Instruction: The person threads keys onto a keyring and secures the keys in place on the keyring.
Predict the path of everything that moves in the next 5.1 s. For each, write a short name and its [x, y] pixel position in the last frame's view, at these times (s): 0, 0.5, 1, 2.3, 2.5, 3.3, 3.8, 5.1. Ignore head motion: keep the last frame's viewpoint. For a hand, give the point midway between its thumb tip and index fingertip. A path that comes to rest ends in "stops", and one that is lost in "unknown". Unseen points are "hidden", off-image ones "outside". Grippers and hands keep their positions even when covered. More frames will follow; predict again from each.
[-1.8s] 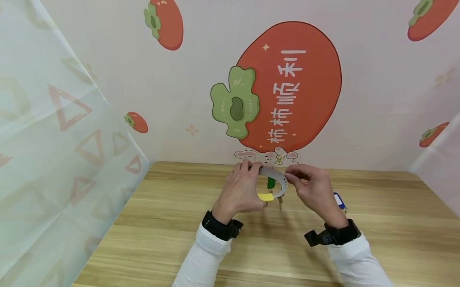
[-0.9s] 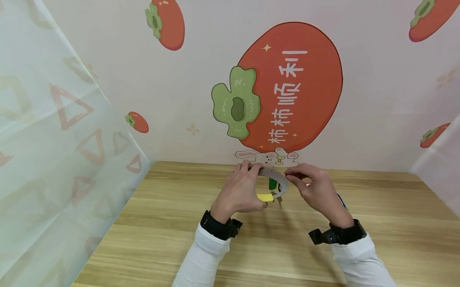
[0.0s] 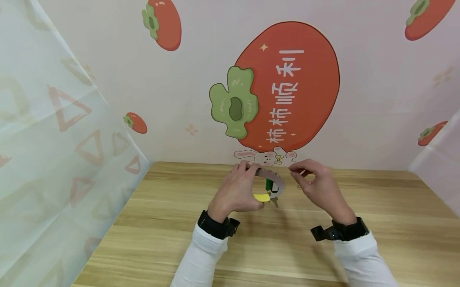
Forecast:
key with blue tag: [338, 201] [338, 201] [337, 199] [333, 195] [332, 194] [312, 181] [298, 183] [284, 191]
right hand: [290, 174] [316, 182] [335, 203] [335, 187] [334, 182] [313, 168] [298, 169] [284, 179]

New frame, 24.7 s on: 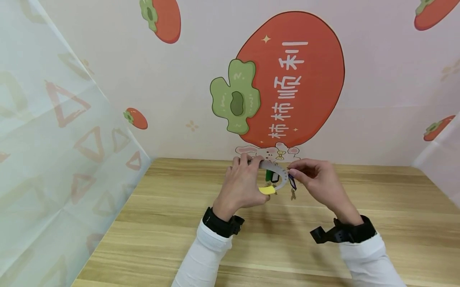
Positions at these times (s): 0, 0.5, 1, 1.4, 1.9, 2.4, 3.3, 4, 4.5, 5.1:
key with blue tag: [293, 183] [291, 183] [290, 182] [292, 181] [285, 183] [283, 186] [287, 186] [288, 187] [284, 186] [283, 186]

